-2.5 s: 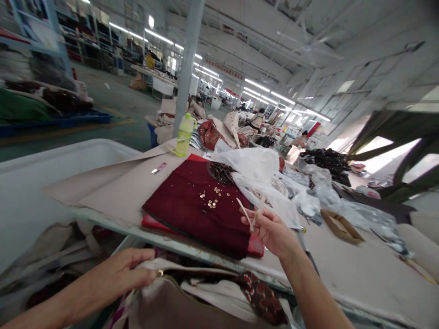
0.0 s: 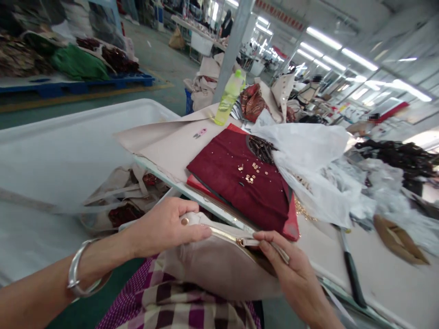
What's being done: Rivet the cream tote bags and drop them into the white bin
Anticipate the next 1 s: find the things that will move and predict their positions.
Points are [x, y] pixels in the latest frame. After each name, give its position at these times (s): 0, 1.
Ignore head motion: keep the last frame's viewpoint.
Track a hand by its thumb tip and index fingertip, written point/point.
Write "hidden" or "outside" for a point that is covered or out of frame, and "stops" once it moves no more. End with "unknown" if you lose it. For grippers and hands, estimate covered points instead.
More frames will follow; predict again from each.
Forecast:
cream tote bag: [216, 263] [248, 238]
small cream zipper pull strip: [264, 245] [270, 218]
left hand: [212, 233]/[188, 233] [245, 217]/[253, 205]
right hand: [260, 241]/[252, 241] [287, 216]/[277, 216]

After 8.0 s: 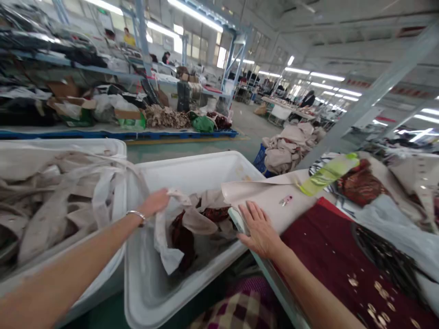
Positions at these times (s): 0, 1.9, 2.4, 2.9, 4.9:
cream tote bag: [199, 222] hidden outside outside outside
long studded cream strap in plastic sleeve: hidden hidden [376, 227] [380, 233] [335, 281]

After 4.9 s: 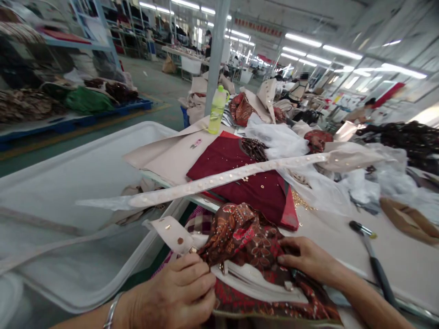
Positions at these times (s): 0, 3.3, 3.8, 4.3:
cream tote bag: [250, 270] hidden [242, 265] [223, 281]
small cream zipper pull strip: hidden hidden [272, 204] [231, 254]
right hand: [276, 254]/[274, 252] [302, 172]/[300, 180] [276, 202]/[268, 200] [211, 261]/[213, 263]

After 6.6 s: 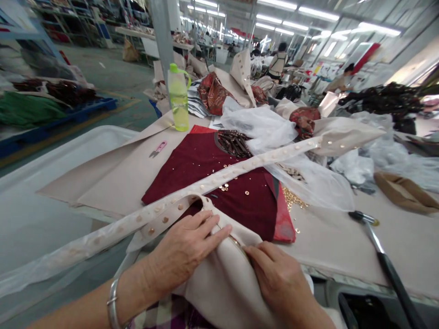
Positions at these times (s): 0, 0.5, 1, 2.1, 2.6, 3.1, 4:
cream tote bag: [226, 279] [240, 283] [239, 301] [236, 282] [240, 287] stops
black-handled mallet: [381, 256] [381, 256] [376, 240] [241, 204] [252, 237] [268, 229] [355, 228]
left hand: [215, 243]/[230, 229] [211, 252]/[226, 237] [204, 255]/[223, 243] [216, 239]/[231, 226] [217, 239]/[234, 225] [220, 241]/[232, 228] [218, 242]/[235, 218]
right hand: [255, 256]/[243, 252] [346, 249]/[349, 235] [382, 263]/[376, 256] [248, 217]/[256, 227] [271, 261]/[257, 236] [296, 273]/[284, 237] [364, 245]/[368, 239]

